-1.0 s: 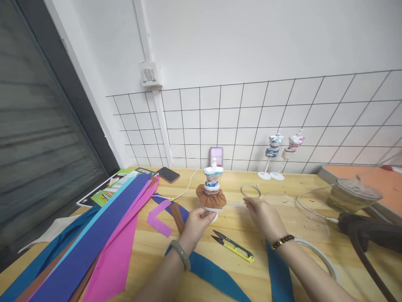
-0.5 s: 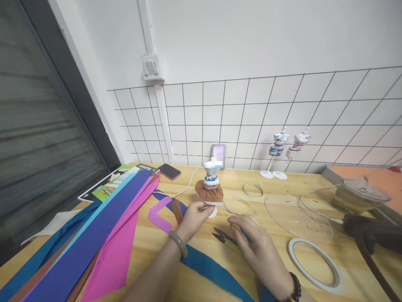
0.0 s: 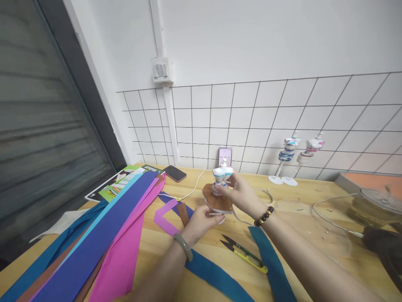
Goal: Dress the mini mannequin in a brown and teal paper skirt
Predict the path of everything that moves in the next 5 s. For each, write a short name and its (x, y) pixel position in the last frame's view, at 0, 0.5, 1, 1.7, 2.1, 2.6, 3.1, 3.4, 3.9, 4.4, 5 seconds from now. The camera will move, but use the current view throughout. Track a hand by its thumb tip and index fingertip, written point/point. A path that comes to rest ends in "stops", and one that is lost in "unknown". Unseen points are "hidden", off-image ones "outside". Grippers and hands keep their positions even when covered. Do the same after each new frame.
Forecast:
long teal paper strip: (234, 289) (234, 289) (221, 281) (212, 298) (202, 290) (202, 290) (202, 290) (188, 294) (196, 300) (197, 235) (211, 223)
white double-sided tape strip: (233, 213) (219, 212) (225, 219) (225, 220) (219, 212) (216, 211) (222, 226) (221, 228) (221, 227) (210, 198) (207, 198)
left hand: (224, 216)/(226, 210) (217, 210)/(220, 209) (217, 210)/(216, 206) (215, 211)/(209, 208) (217, 209)/(214, 210) (218, 210)/(216, 199) (218, 208)/(216, 192) (217, 211)/(215, 191) (217, 212)/(215, 193) (215, 211)/(215, 193) (215, 208)/(215, 195)
right hand: (217, 185)/(217, 171) (218, 181)/(220, 177) (217, 248)/(214, 253) (218, 267)/(213, 268) (222, 229)/(220, 231) (226, 197)/(233, 185) (233, 221)/(234, 212) (196, 277)/(191, 277) (197, 290)/(193, 290) (200, 225)/(198, 231) (214, 215)/(213, 217)

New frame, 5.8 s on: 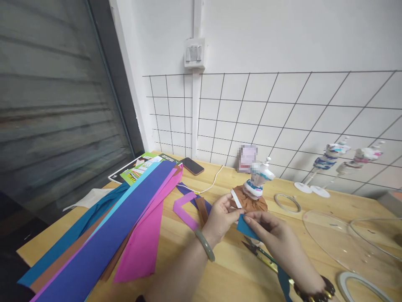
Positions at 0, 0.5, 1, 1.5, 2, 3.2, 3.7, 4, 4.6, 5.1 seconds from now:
long teal paper strip: (250, 229) (249, 227) (249, 226) (249, 226) (277, 280) (276, 268) (275, 267) (276, 267) (283, 270) (280, 274)
white double-sided tape strip: (237, 200) (239, 200) (239, 201) (239, 201) (240, 202) (242, 210) stops
left hand: (248, 211)/(245, 196) (247, 213)/(246, 199) (243, 208)/(245, 196) (245, 210)/(246, 197) (249, 212)/(247, 199) stops
right hand: (246, 218)/(244, 220) (247, 216)/(246, 218) (248, 216)/(246, 218) (248, 214)/(246, 218) (248, 215)/(247, 221) (247, 219)/(247, 212) (245, 220)/(246, 215) (247, 220)/(247, 209) (252, 220)/(252, 222) (251, 218)/(252, 225)

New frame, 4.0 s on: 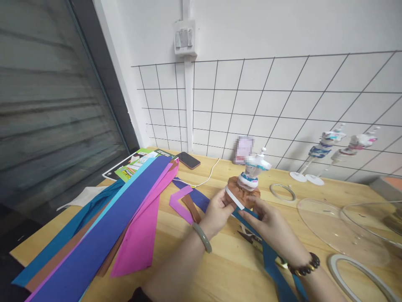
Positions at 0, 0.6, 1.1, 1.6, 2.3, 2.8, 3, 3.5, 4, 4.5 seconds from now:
long teal paper strip: (269, 256) (275, 258) (272, 262) (270, 262) (272, 263) (277, 265) (279, 267) (287, 272) (294, 277) (295, 277)
right hand: (242, 211)/(242, 200) (247, 210)/(247, 212) (246, 209)/(247, 216) (244, 209)/(242, 215) (243, 210)/(243, 213) (244, 211)/(248, 213) (246, 212)/(248, 212) (249, 213)/(252, 217) (252, 209)/(249, 214) (252, 208)/(253, 216)

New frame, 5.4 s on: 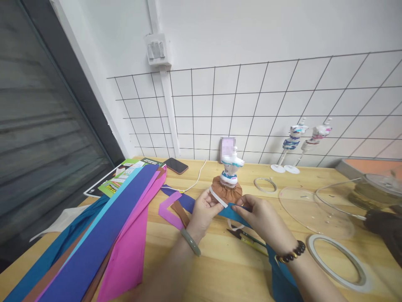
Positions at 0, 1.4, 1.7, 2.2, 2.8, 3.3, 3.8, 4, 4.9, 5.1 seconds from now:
mini mannequin with brown paper skirt: (229, 181) (228, 182) (229, 181) (229, 182) (228, 182) (229, 181) (235, 184) (239, 183) stops
long teal paper strip: (275, 264) (272, 264) (268, 261) (262, 255) (271, 272) (267, 270) (263, 272) stops
white double-sided tape strip: (220, 200) (221, 202) (222, 201) (223, 204) (251, 199) (254, 200) (257, 216) (256, 218) (250, 224) (253, 224)
left hand: (226, 204)/(221, 188) (230, 207)/(224, 189) (228, 206)/(223, 190) (232, 208)/(232, 206) (232, 209)/(232, 204) (228, 206)/(227, 203) (230, 207)/(230, 203) (231, 208)/(230, 198) stops
right hand: (236, 207)/(239, 210) (233, 206)/(237, 208) (232, 203)/(238, 205) (237, 208)/(237, 216) (257, 211)/(259, 221) (268, 200)/(266, 205) (230, 171)/(236, 172) (234, 166)/(240, 169) (235, 178)/(243, 156) (238, 178)/(247, 155)

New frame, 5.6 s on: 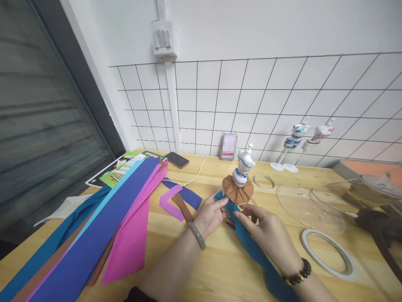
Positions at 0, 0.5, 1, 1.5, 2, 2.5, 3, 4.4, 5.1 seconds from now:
long teal paper strip: (256, 252) (262, 254) (266, 255) (272, 263) (270, 257) (267, 249) (265, 247) (251, 252) (252, 252)
right hand: (239, 215)/(239, 213) (242, 214)/(237, 211) (242, 209)/(241, 213) (242, 206)/(243, 212) (245, 204)/(247, 206) (234, 179)/(234, 176) (235, 180)/(236, 175) (235, 180)/(245, 175) (251, 200)/(252, 206)

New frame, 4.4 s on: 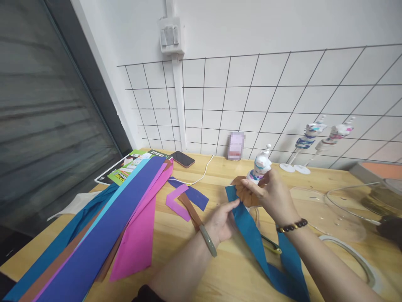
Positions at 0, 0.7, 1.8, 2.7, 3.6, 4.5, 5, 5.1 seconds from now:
long teal paper strip: (261, 256) (262, 256) (268, 261) (259, 246) (282, 261) (286, 252) (284, 247) (283, 247)
right hand: (244, 181)/(254, 176) (262, 202)/(262, 209) (286, 216)/(283, 213) (249, 223)/(243, 216) (259, 210)/(254, 210) (264, 203)/(265, 196) (249, 181)/(251, 180) (249, 180)/(250, 181)

